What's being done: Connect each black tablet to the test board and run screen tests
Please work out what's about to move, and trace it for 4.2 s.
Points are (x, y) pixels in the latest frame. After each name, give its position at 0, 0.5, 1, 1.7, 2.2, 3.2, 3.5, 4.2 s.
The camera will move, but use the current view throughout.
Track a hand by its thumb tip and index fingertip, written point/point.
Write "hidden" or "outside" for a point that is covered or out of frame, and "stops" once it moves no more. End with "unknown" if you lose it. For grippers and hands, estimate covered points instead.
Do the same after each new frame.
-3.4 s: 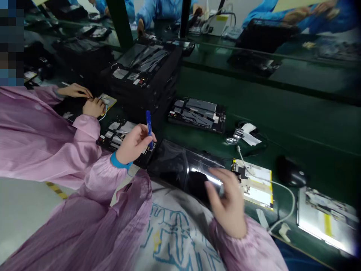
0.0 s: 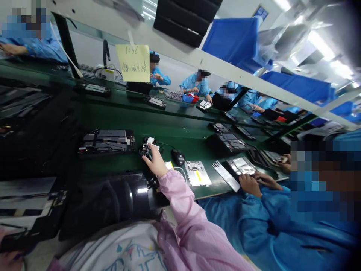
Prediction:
blue pen: hidden hidden hidden (71, 197) (71, 181) (75, 163) (73, 164) (68, 165)
black tablet with screen film: (104, 203) (104, 203) (104, 203) (104, 203) (110, 202) (109, 197) (110, 198) (112, 199)
open-backed tablet with taped silver panel: hidden hidden (95, 187) (98, 121) stops
right hand: (144, 156)/(148, 144) (136, 189)/(136, 173) (122, 198)/(123, 185) (137, 110)/(139, 110) (150, 184)/(154, 188) (161, 177)/(160, 170) (161, 176)/(160, 172) (126, 219)/(126, 201)

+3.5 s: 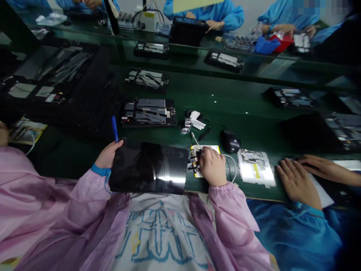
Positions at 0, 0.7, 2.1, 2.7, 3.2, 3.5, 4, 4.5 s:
black tablet with screen film: (146, 171) (145, 172) (129, 179) (135, 177) (135, 177) (135, 177) (132, 176) (134, 173)
right hand: (201, 156)/(201, 151) (162, 193)/(162, 176) (140, 167)/(137, 147) (171, 187)/(178, 151) (146, 197)/(136, 186) (144, 198)/(136, 184) (171, 182)/(168, 153) (175, 175)/(177, 153)

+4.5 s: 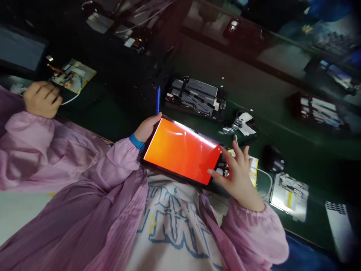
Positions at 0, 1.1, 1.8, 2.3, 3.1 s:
right hand: (211, 168)/(222, 146) (188, 172)/(194, 154) (189, 173)/(197, 153) (172, 175)/(165, 163) (169, 119)/(168, 120)

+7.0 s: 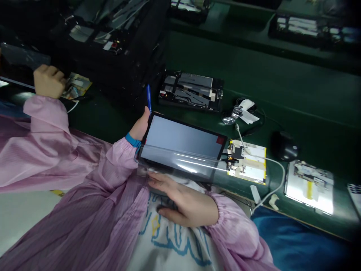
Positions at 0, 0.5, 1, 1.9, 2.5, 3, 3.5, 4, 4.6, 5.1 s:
blue pen: (149, 99) (149, 99) (148, 100) (149, 99) (148, 98) (148, 97) (147, 94) (155, 92) (153, 92) (152, 93)
white USB cable: (277, 163) (277, 163) (277, 163) (277, 163) (277, 163) (285, 169) (249, 201) (291, 170) (286, 167) (282, 167)
right hand: (162, 213)/(148, 184) (225, 157)/(229, 146) (187, 161)/(180, 162) (210, 174)/(224, 148) (184, 177)/(182, 167) (245, 157)/(246, 147) (256, 145)/(246, 149) (235, 161)/(227, 165) (232, 159)/(225, 164) (230, 159)/(224, 165)

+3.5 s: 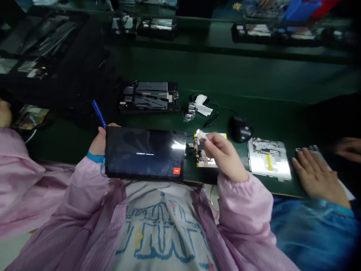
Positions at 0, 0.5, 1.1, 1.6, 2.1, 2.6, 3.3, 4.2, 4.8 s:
white USB cable: (213, 192) (241, 153) (238, 151) (235, 152) (228, 153) (228, 150) hidden (237, 155) (237, 155)
black adapter cable: (210, 120) (210, 120) (210, 120) (210, 120) (210, 120) (210, 120) (209, 122) (211, 136) (210, 136)
left hand: (100, 117)/(118, 128) (105, 128)/(117, 125) (107, 131)/(115, 126) (110, 137)/(116, 125) (107, 138)/(120, 131) (107, 139)/(121, 132) (109, 138)/(120, 131) (110, 132)/(121, 128) (108, 134)/(120, 128)
right hand: (204, 139)/(200, 144) (195, 157)/(191, 162) (193, 155)/(190, 162) (191, 156)/(189, 163) (188, 167)/(185, 161) (190, 170)/(187, 163) (167, 136)/(170, 138) (191, 159)/(189, 168) (191, 160)/(189, 170)

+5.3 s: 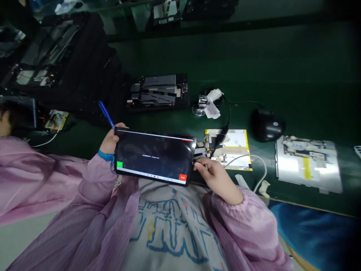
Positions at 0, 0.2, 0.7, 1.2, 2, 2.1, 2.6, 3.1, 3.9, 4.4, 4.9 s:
blue pen: (107, 116) (108, 117) (107, 120) (107, 120) (106, 124) (107, 123) (109, 122) (110, 120) (109, 119) (107, 121) (111, 120)
white USB cable: (257, 157) (257, 157) (257, 157) (257, 146) stops
black adapter cable: (221, 137) (220, 137) (218, 138) (229, 127) stops
left hand: (117, 137)/(125, 129) (116, 136)/(126, 129) (113, 138)/(128, 132) (115, 139)/(129, 132) (113, 139)/(130, 134) (113, 139)/(131, 133) (114, 136)/(131, 134) (120, 134)/(131, 132) (123, 134)/(130, 131) (114, 133)/(130, 132) (120, 126)/(131, 131)
right hand: (193, 161)/(195, 172) (194, 163)/(194, 171) (194, 169)/(190, 166) (262, 105)/(264, 109) (127, 193)/(123, 170) (139, 187)/(143, 160) (170, 184)/(161, 176) (203, 161)/(210, 143) (207, 157)/(205, 147) (206, 155)/(205, 148) unknown

